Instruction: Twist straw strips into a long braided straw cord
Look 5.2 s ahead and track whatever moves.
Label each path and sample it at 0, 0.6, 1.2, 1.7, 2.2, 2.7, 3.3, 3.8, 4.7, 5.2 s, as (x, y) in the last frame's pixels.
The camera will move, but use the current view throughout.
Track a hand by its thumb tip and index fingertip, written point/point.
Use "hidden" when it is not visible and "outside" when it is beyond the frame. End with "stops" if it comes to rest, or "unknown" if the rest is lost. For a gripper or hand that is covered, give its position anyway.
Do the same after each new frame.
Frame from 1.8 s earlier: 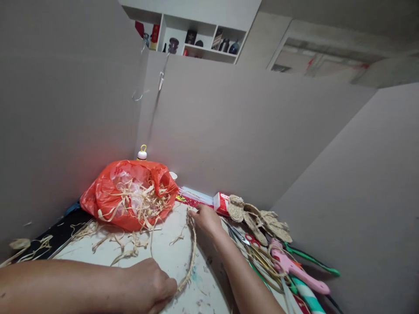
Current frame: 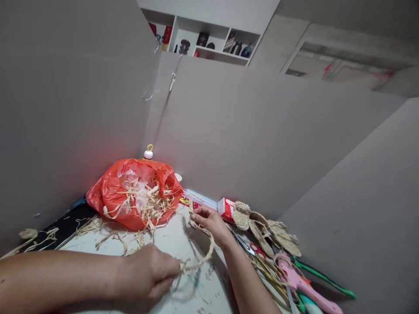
braided straw cord: (210, 249) (200, 227) (220, 247) (247, 216) (211, 258) (187, 256) (177, 269) (181, 223) (172, 223) (175, 224)
left hand: (170, 279)/(165, 286) (178, 228)/(175, 240) (182, 269)/(170, 277) (174, 226)/(172, 236) (178, 236)/(176, 246) (179, 238)/(180, 248) (176, 234)/(168, 249) (171, 233)/(175, 239) (170, 239)/(170, 238) (169, 241)/(177, 235)
right hand: (190, 214)/(194, 216) (180, 219)/(182, 227) (217, 196)/(213, 202) (301, 197)/(311, 204) (209, 226)/(202, 209) (191, 225)/(196, 232) (189, 223)/(196, 231) (194, 212)/(197, 222) (175, 225)/(166, 218) (174, 224)/(173, 223)

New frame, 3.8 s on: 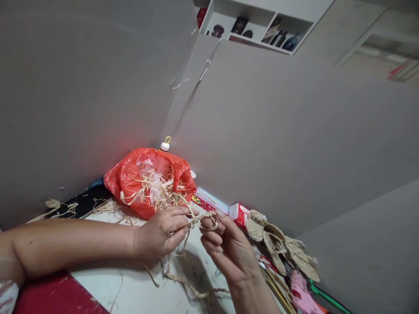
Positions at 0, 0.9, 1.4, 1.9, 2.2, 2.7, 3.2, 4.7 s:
braided straw cord: (200, 222) (187, 218) (189, 220) (196, 239) (195, 236) (178, 267) (181, 269) (189, 265)
left hand: (187, 229)/(190, 236) (183, 234)/(182, 232) (182, 236)/(190, 232) (183, 247)/(189, 248) (183, 242)/(186, 246) (182, 242)/(176, 248) (207, 234)/(206, 234) (207, 228)/(211, 228)
right hand: (216, 213)/(218, 224) (191, 222)/(183, 213) (189, 220)/(188, 219) (196, 239)/(197, 243) (197, 233)/(204, 237) (204, 210)/(209, 217) (212, 208)/(215, 212) (207, 224)/(208, 232)

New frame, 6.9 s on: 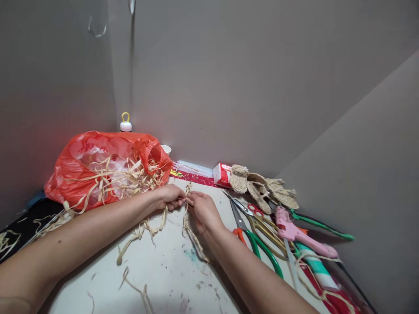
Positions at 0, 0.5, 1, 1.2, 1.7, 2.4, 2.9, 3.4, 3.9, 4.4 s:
braided straw cord: (191, 231) (201, 251) (185, 199) (185, 197) (187, 192) (188, 195) (188, 195) (189, 193) (198, 212) (191, 201)
left hand: (185, 200)/(183, 201) (187, 200)/(183, 200) (186, 200)/(182, 200) (186, 199)/(183, 199) (188, 199)/(186, 202) (187, 199)/(187, 205) (183, 195)/(181, 202) (185, 210)/(186, 209) (198, 194)/(193, 201) (188, 199)/(188, 204)
right hand: (185, 195)/(188, 197) (213, 191)/(210, 188) (191, 195)/(193, 192) (196, 193)/(196, 193) (185, 195)/(187, 204) (187, 200)/(191, 205) (189, 201)/(191, 204) (188, 199)/(197, 204) (190, 200)/(200, 204) (188, 201)/(196, 206)

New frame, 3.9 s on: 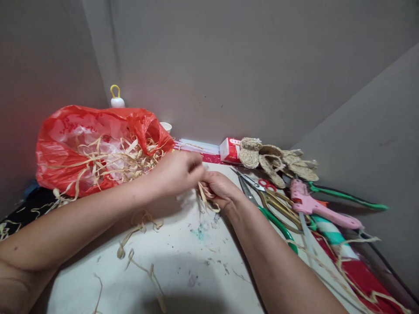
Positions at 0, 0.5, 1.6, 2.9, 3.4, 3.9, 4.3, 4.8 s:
braided straw cord: (203, 192) (194, 181) stops
left hand: (202, 172)/(196, 180) (192, 178)/(192, 184) outside (94, 220)/(89, 227) (109, 162)/(108, 167) (112, 138)/(87, 149) (104, 161)/(97, 161) (122, 154)/(119, 156)
right hand: (194, 179)/(205, 183) (192, 181)/(200, 185) (193, 186)/(198, 190) (192, 185)/(200, 189) (192, 184)/(199, 187) (191, 185)/(197, 189) stops

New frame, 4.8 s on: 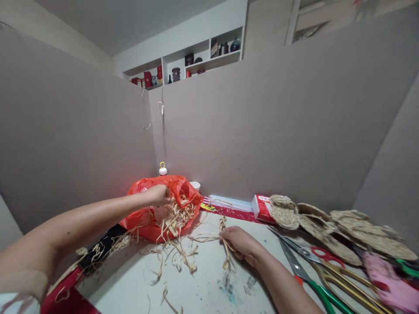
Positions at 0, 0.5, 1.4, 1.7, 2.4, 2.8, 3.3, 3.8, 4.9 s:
loose straw strip: hidden hidden (166, 245) (173, 237) (173, 239) (170, 226) (164, 215) (171, 215) hidden
left hand: (168, 203)/(166, 204) (158, 200)/(158, 197) (166, 243)/(176, 242) (174, 228)/(167, 233) (173, 238)/(168, 239) (170, 226)/(170, 228) (168, 218)/(165, 216) (178, 209)/(173, 214) unknown

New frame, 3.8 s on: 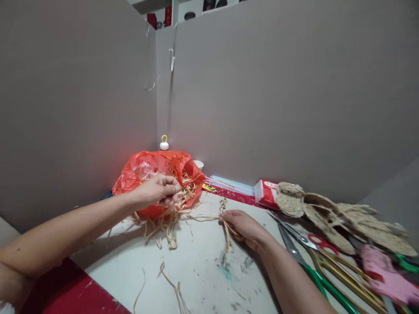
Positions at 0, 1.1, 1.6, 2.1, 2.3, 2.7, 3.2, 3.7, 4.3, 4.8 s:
loose straw strip: (175, 195) hidden hidden (155, 216) (212, 210) (203, 231) (193, 230) stops
right hand: (219, 215)/(222, 221) (223, 217)/(225, 219) (223, 216)/(225, 218) (223, 217)/(225, 219) (222, 213)/(228, 218) (222, 212)/(230, 219) (225, 216)/(228, 222) (226, 217)/(229, 224) (224, 215)/(226, 224) (218, 223)/(215, 228)

